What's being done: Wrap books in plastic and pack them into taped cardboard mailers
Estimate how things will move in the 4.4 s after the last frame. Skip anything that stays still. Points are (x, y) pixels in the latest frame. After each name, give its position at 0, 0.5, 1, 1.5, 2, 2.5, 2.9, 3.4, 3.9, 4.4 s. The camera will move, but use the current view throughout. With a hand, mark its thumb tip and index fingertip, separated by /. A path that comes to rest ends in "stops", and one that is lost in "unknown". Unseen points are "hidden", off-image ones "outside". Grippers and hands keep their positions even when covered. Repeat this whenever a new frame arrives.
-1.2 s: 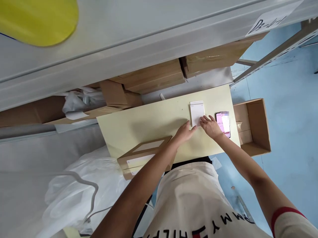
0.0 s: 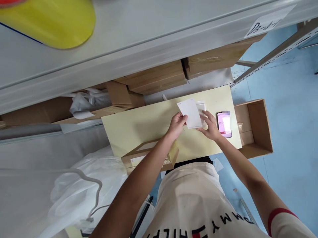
white adhesive label: (190, 114) (180, 116) (189, 124) (184, 128) (182, 129) (174, 121) (177, 147) (146, 199) outside outside
left hand: (189, 115)/(187, 116) (177, 117)/(175, 116) (192, 123)/(193, 125) (192, 122)/(189, 127) (191, 121)/(188, 126) (180, 111)/(177, 115) (187, 135)/(185, 135) (131, 217)/(138, 197) outside outside
right hand: (197, 128)/(197, 117) (193, 121)/(193, 123) (193, 123)/(193, 125) (195, 122)/(194, 125) (195, 122)/(195, 126) (200, 125)/(199, 125) (187, 138)/(189, 119) (161, 200)/(168, 189) outside outside

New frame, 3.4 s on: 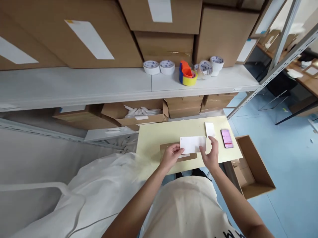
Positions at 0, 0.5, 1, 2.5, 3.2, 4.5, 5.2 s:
white adhesive label: (193, 144) (180, 169) (180, 178) (199, 159) (183, 139) (160, 145) (166, 145)
white label backing paper: hidden hidden hidden hidden (155, 147) (152, 132) (152, 132)
left hand: (187, 148)/(185, 149) (176, 175)/(178, 170) (179, 182)/(180, 180) (196, 160)/(195, 165) (132, 155)/(132, 160) unknown
right hand: (201, 146)/(205, 138) (182, 170)/(179, 167) (182, 179)/(180, 178) (203, 156)/(202, 159) (196, 140)/(197, 142) (166, 154)/(169, 155) (173, 159)/(176, 148)

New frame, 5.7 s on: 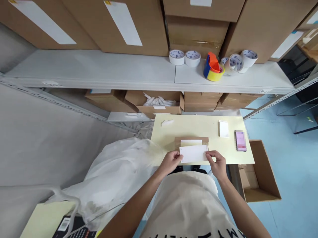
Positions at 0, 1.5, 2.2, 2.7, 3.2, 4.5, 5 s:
small taped cardboard mailer: (191, 145) (191, 145) (191, 145) (191, 145) (191, 145) (192, 148) (223, 165)
white adhesive label: (194, 153) (191, 146) (191, 147) (191, 146) (191, 146) (192, 148) (223, 165)
left hand: (183, 156)/(182, 160) (182, 146)/(179, 144) (181, 147)/(180, 144) (186, 151)/(188, 143) (190, 159)/(190, 145) (186, 149)/(180, 141) (230, 161)/(224, 148)
right hand: (206, 154)/(205, 154) (201, 147)/(199, 147) (200, 149)/(198, 148) (193, 154)/(194, 143) (195, 157)/(195, 144) (206, 155)/(210, 147) (255, 185)/(258, 181)

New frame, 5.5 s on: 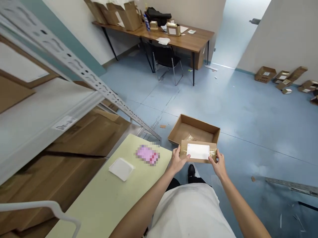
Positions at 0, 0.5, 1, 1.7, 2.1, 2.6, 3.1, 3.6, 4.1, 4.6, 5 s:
small taped cardboard mailer: (198, 151) (204, 140) stops
white adhesive label: (198, 151) (204, 139) stops
left hand: (188, 155)/(180, 145) (193, 141)/(189, 133) (177, 167)/(174, 165) outside outside outside unknown
right hand: (209, 156)/(216, 148) (212, 149)/(219, 141) (188, 161)/(187, 152) outside outside outside unknown

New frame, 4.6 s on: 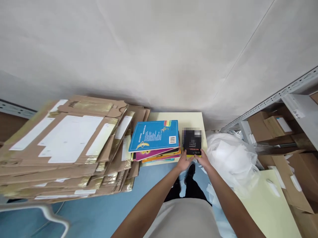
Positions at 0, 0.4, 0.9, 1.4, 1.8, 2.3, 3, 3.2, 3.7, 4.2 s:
black crossword book: (192, 142) (193, 144) (198, 154) (229, 203) outside outside outside outside outside outside
left hand: (194, 157)/(190, 152) (192, 158)/(187, 153) (191, 156)/(191, 155) (219, 204)/(216, 194) outside outside outside outside outside outside
right hand: (195, 155)/(197, 149) (196, 158)/(199, 152) (208, 155)/(207, 152) (266, 210)/(252, 197) outside outside outside outside outside outside

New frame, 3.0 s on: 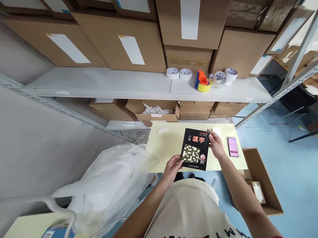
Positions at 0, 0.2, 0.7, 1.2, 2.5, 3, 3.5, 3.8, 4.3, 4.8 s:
black crossword book: (195, 149) (191, 147) (186, 151) (183, 146) (181, 150) (180, 149) (186, 146) (192, 144) (179, 143) (161, 135)
left hand: (184, 161)/(182, 157) (179, 158)/(179, 155) (177, 157)/(181, 155) (172, 154)/(174, 151) (172, 160)/(176, 159) (169, 154)/(175, 153) (176, 152)/(180, 153) (182, 152)/(184, 151) (175, 154)/(173, 150) (159, 148)/(156, 143)
right hand: (209, 134)/(207, 130) (206, 133)/(205, 128) (196, 135)/(196, 131) (189, 133)/(191, 132) (196, 132)/(195, 127) (189, 132)/(190, 132) (199, 141)/(197, 134) (198, 156)/(196, 147) (184, 151)/(187, 146) (167, 143)/(171, 137)

